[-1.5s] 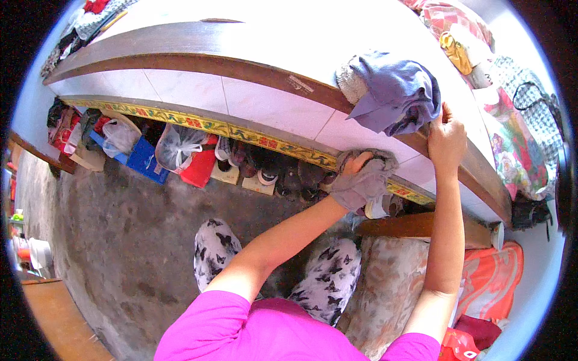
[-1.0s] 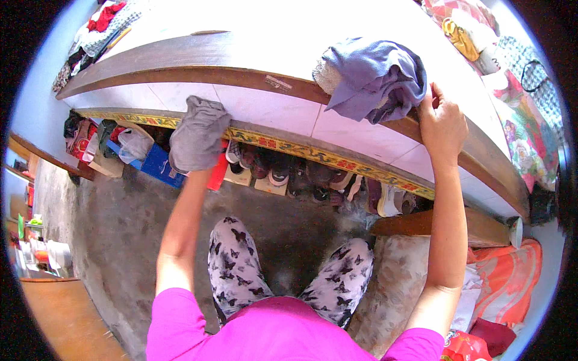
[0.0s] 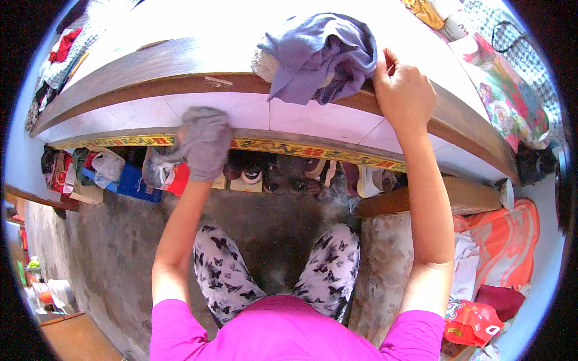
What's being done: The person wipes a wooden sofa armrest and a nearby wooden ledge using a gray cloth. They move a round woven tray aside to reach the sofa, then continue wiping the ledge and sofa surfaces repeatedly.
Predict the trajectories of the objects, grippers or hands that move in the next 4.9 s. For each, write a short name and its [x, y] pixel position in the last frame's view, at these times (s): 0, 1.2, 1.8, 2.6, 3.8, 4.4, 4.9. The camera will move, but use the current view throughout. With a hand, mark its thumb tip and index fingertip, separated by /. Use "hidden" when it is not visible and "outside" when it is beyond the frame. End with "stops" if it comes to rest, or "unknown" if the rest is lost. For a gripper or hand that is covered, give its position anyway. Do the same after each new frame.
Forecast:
gray cloth: [205, 141] [201, 142] [335, 151] [366, 152] [296, 132] [223, 159] [360, 184]
left hand: [226, 127]/[227, 120] [224, 131]/[222, 121] [348, 163]/[365, 152] [373, 159]/[383, 152] [306, 129]/[316, 119] [215, 142]/[220, 124] [254, 220]/[267, 205]
right hand: [377, 55]/[382, 53] [398, 65]/[405, 66] [406, 68]/[409, 67] [396, 66]/[401, 63] [406, 69]/[408, 70] [379, 132]/[383, 130] [376, 190]/[382, 181]

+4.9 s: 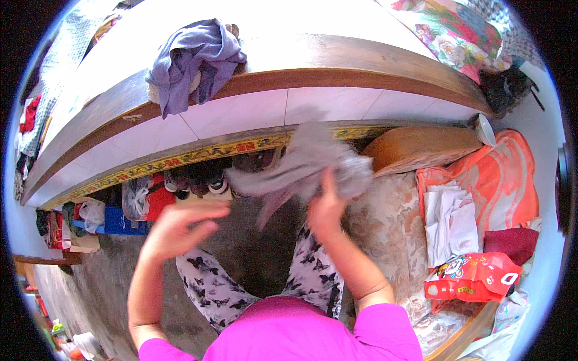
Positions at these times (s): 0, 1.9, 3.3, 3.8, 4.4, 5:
gray cloth: [312, 167] [398, 105] [393, 117] [397, 128] [406, 127] [390, 128]
right hand: [327, 168]/[336, 157] [389, 112]/[411, 100] [391, 125]/[411, 111] [390, 122]/[406, 110] [416, 128]/[428, 121] [385, 137]/[404, 126]

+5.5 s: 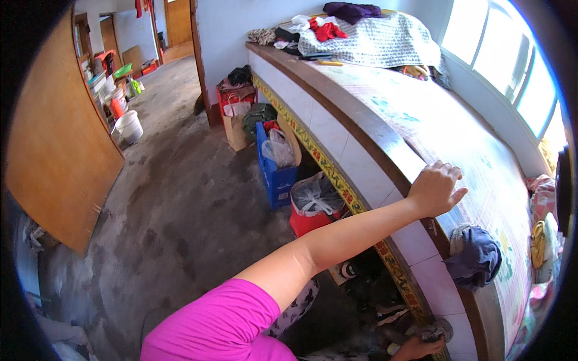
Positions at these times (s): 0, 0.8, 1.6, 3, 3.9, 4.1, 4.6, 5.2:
gray cloth: [435, 330] [448, 337] [442, 316] [427, 345] [432, 348] [438, 358] [432, 353] outside
left hand: [464, 192]/[457, 178] [461, 191]/[453, 179] [464, 193]/[454, 181] [449, 181]/[441, 167] [447, 169]/[434, 160] [451, 173]/[437, 162] [446, 167]/[434, 160] [448, 173]/[436, 164]
right hand: [426, 333]/[441, 334] [440, 334]/[452, 342] [434, 306]/[447, 310] [433, 345]/[438, 340] [433, 338]/[428, 351] [441, 349]/[433, 357] [430, 351]/[436, 359] outside

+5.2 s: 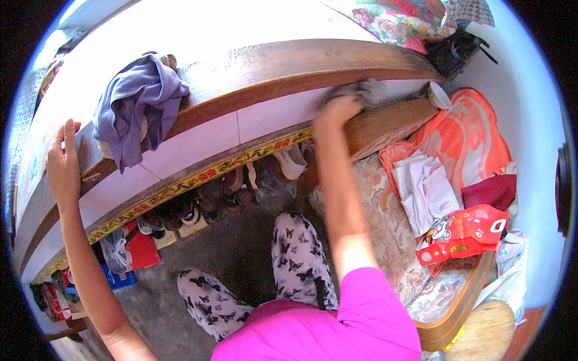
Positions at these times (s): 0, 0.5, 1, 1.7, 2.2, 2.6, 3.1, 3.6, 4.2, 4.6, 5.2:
gray cloth: [354, 95] [330, 112] [357, 96] [418, 100] [396, 98] [346, 104] [170, 167] [281, 103] [283, 104] [194, 154] [196, 155]
left hand: [71, 123]/[73, 127] [62, 129]/[66, 134] [65, 129]/[68, 135] [58, 133]/[63, 139] [55, 138]/[61, 142] [74, 131]/[80, 121] [60, 151]/[46, 137] [57, 161]/[48, 149] [47, 169]/[45, 155] unknown
right hand: [349, 91]/[356, 88] [334, 121]/[351, 107] [341, 94]/[354, 90] [428, 93]/[427, 86] [407, 75]/[396, 72] [353, 79]/[348, 70] [166, 184]/[183, 160] [260, 106]/[277, 102] [248, 131]/[279, 117] [190, 176]/[198, 152] [187, 174]/[200, 157]

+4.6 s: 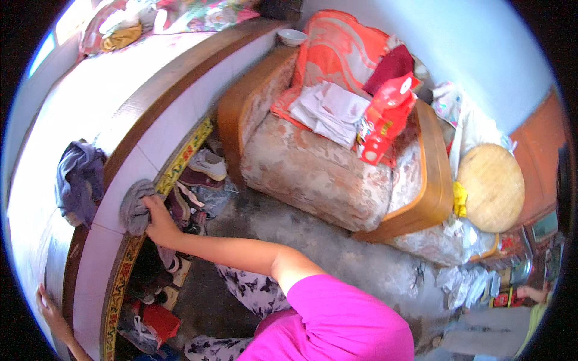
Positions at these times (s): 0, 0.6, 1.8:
gray cloth: [137, 206] [139, 206] [139, 224]
right hand: [145, 224]/[139, 202] [142, 224]/[143, 205] [148, 240]/[138, 229]

